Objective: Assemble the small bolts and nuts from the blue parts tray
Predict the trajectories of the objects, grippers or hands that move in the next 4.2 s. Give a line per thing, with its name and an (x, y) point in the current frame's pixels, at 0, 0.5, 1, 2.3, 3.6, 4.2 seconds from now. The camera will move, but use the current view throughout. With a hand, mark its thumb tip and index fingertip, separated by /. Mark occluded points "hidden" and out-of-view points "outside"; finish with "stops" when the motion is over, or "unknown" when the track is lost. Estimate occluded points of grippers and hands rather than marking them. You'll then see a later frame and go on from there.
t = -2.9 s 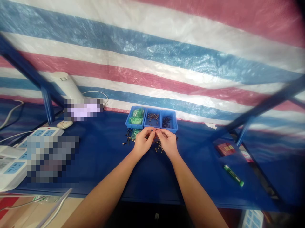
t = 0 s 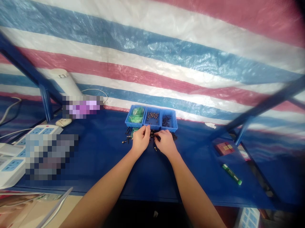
left hand: (149, 128)/(149, 137) (150, 128)/(150, 136) (152, 130)/(153, 128) (153, 130)/(153, 133) (152, 130)/(152, 135) (153, 130)/(153, 131)
right hand: (156, 137)/(154, 135) (156, 137)/(154, 137) (157, 132)/(156, 128) stops

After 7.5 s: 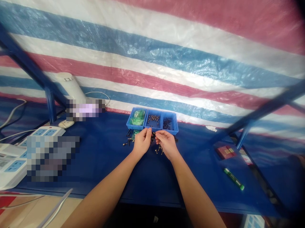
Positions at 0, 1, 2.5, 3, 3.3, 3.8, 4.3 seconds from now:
left hand: (151, 131)/(151, 138) (150, 130)/(152, 133) (156, 134)/(157, 132) (154, 133)/(155, 135) (154, 132)/(153, 139) stops

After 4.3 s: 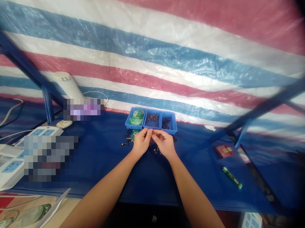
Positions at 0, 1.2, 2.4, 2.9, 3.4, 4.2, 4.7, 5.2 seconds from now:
right hand: (154, 136)/(152, 131) (155, 134)/(154, 131) (154, 135)/(152, 131) (156, 134)/(154, 131) (155, 134)/(154, 131) (154, 138)/(150, 134) (153, 138)/(149, 135) (157, 133)/(159, 130)

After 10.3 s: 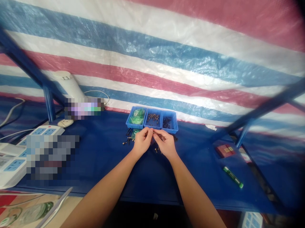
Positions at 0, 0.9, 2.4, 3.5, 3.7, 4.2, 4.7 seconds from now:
left hand: (153, 131)/(152, 137) (153, 131)/(152, 136) (147, 128)/(148, 136) (152, 130)/(151, 138) (152, 131)/(151, 138) stops
right hand: (155, 135)/(152, 131) (155, 134)/(153, 131) (150, 145)/(148, 143) (154, 135)/(153, 131) (155, 135)/(153, 131) (155, 135)/(153, 132) (156, 133)/(155, 130)

